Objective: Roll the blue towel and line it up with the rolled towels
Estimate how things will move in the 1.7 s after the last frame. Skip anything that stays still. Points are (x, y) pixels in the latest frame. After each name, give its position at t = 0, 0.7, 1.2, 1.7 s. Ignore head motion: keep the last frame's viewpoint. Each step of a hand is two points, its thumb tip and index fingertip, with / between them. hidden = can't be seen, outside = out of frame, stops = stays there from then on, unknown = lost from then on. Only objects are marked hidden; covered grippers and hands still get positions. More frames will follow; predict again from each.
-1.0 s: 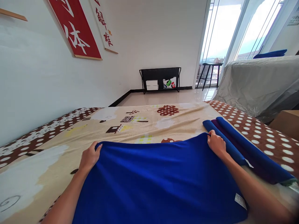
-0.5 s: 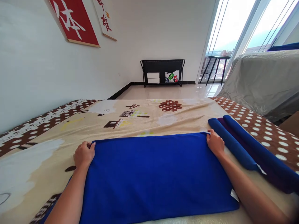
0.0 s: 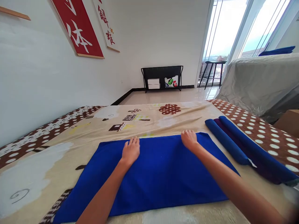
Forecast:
left hand: (141, 146)/(142, 140) (116, 149)/(114, 142) (107, 150)/(102, 145) unknown
right hand: (178, 138)/(181, 134) (195, 138)/(194, 134) (200, 138)/(201, 134) unknown

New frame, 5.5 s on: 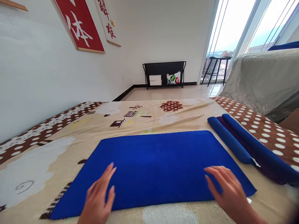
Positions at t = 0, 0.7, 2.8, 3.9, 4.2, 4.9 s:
blue towel: (156, 167) (156, 167) (156, 167) (161, 168) (161, 168) (184, 173)
left hand: (121, 178)/(127, 159) (149, 143)/(149, 136) (106, 192)/(107, 171) (159, 135)/(157, 134) (159, 134)/(157, 131) (128, 107)/(123, 107)
right hand: (208, 177)/(204, 170) (162, 142)/(162, 136) (232, 201)/(227, 183) (156, 207)/(156, 199) (160, 207)/(158, 206) (259, 144)/(249, 134)

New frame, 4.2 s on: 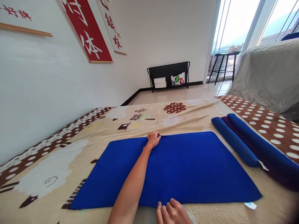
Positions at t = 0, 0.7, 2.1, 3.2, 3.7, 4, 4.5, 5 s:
blue towel: (163, 169) (176, 174) (174, 171) (176, 178) (177, 177) (176, 174) stops
left hand: (162, 136)/(160, 133) (127, 113)/(123, 113) (135, 203)/(135, 196) (124, 204)/(125, 206) (154, 137)/(151, 140) (154, 137)/(150, 137) (153, 135)/(152, 137) (154, 134)/(150, 137)
right hand: (159, 205)/(158, 204) (246, 146)/(239, 136) (227, 200)/(221, 190) (240, 199)/(233, 192) (190, 135)/(193, 137) (190, 135)/(193, 137) (190, 134)/(192, 135) (191, 132)/(192, 133)

